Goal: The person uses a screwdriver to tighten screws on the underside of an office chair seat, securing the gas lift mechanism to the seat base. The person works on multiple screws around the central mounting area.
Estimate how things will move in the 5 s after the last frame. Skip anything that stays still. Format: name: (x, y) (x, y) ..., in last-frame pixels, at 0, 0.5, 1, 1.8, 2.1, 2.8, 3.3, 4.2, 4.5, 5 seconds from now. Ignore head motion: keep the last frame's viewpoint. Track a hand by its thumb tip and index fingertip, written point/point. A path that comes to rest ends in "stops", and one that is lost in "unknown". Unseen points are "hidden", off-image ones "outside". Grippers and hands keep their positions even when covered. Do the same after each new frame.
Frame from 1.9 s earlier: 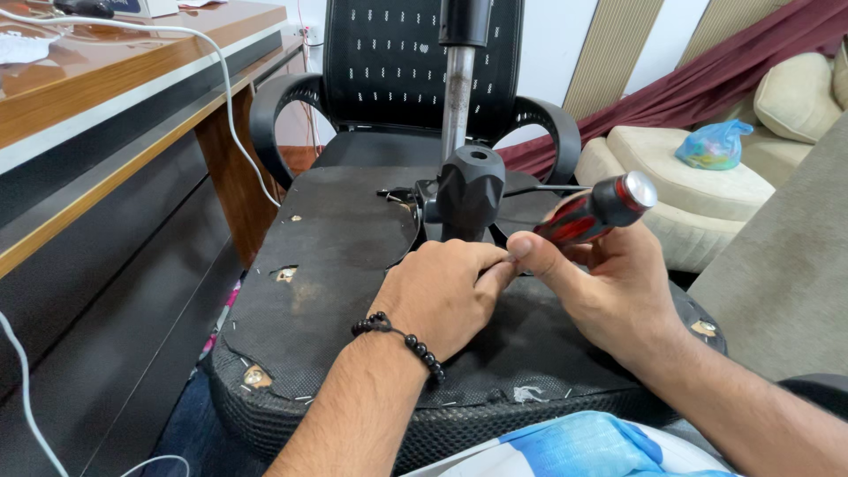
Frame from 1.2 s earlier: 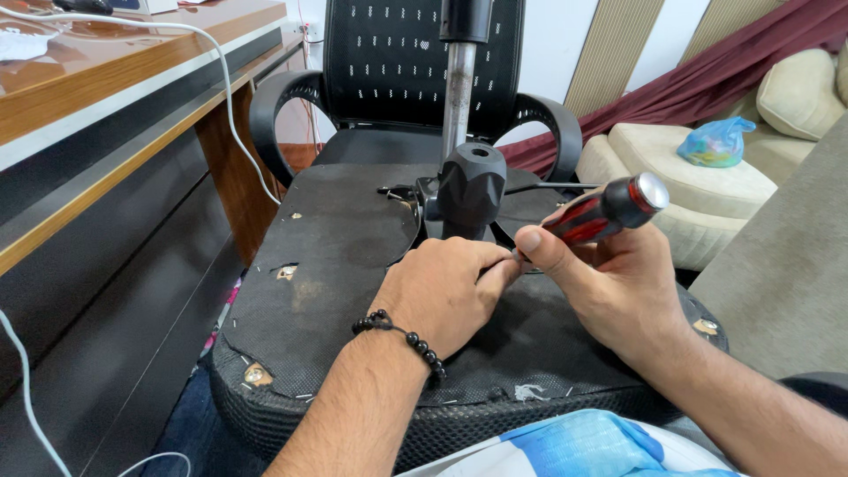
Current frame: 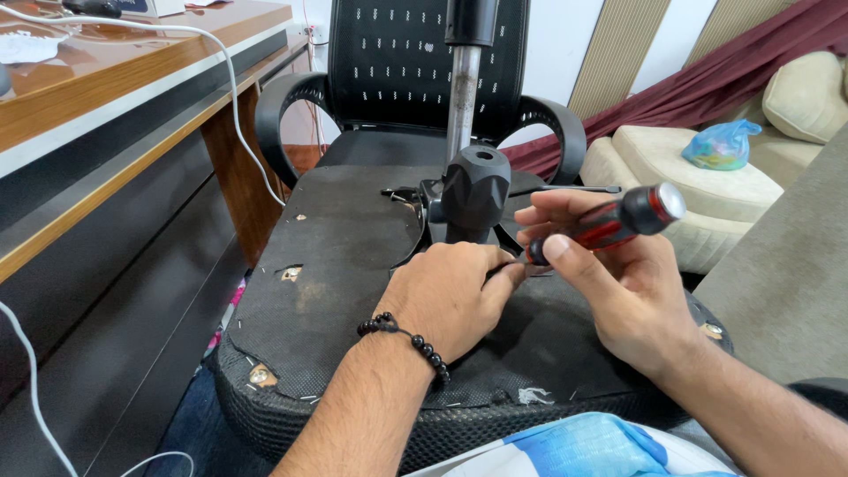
red and black screwdriver: (590, 231) (567, 204) (584, 221) (584, 209) (583, 211) (588, 213) (592, 230) (592, 209) (594, 224) (582, 215)
right hand: (558, 246)/(544, 210) (553, 238)/(544, 204) (544, 244)/(550, 215) (554, 231)/(556, 211) (557, 238)/(548, 210) (545, 243)/(549, 218) (567, 254)/(547, 210) (573, 235)/(554, 207) (555, 239)/(540, 219) (561, 248)/(544, 211)

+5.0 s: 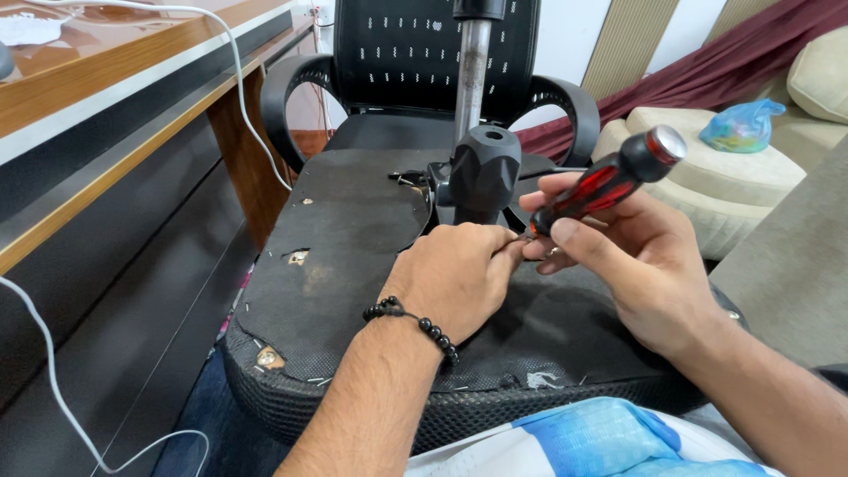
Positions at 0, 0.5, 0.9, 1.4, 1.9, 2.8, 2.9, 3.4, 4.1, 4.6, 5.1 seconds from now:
red and black screwdriver: (591, 193) (592, 201) (591, 199) (586, 193) (587, 197) (606, 211) (609, 220) (582, 202) (595, 206) (593, 215) (585, 195)
right hand: (569, 228)/(552, 191) (558, 230)/(549, 205) (560, 230)/(550, 203) (562, 232)/(550, 198) (554, 232)/(549, 201) (552, 226)/(550, 214) (557, 223)/(557, 208) (562, 238)/(554, 197) (548, 236)/(547, 216) (553, 238)/(545, 207) (557, 231)/(549, 200)

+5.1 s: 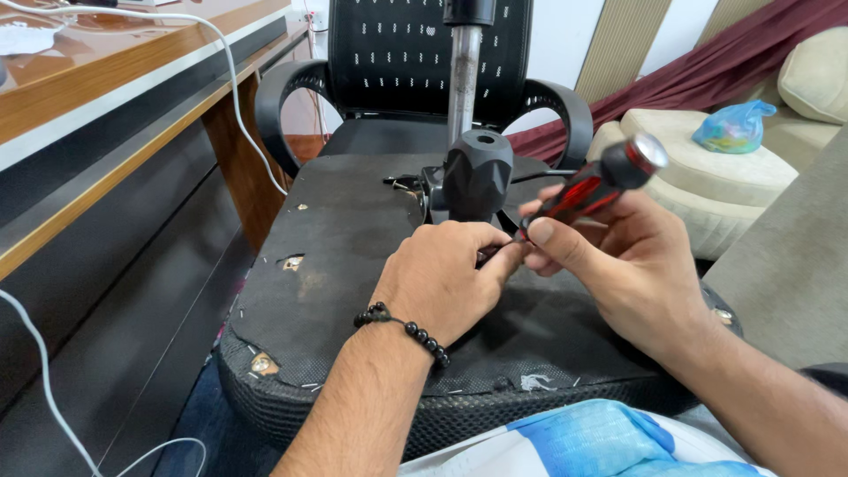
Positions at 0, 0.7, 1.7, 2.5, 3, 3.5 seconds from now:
red and black screwdriver: (578, 196) (559, 183) (580, 194) (590, 205) (575, 204) (579, 206)
right hand: (551, 232)/(543, 201) (553, 229)/(546, 182) (549, 229)/(551, 203) (557, 223)/(547, 202) (550, 235)/(552, 205) (548, 241)/(532, 204)

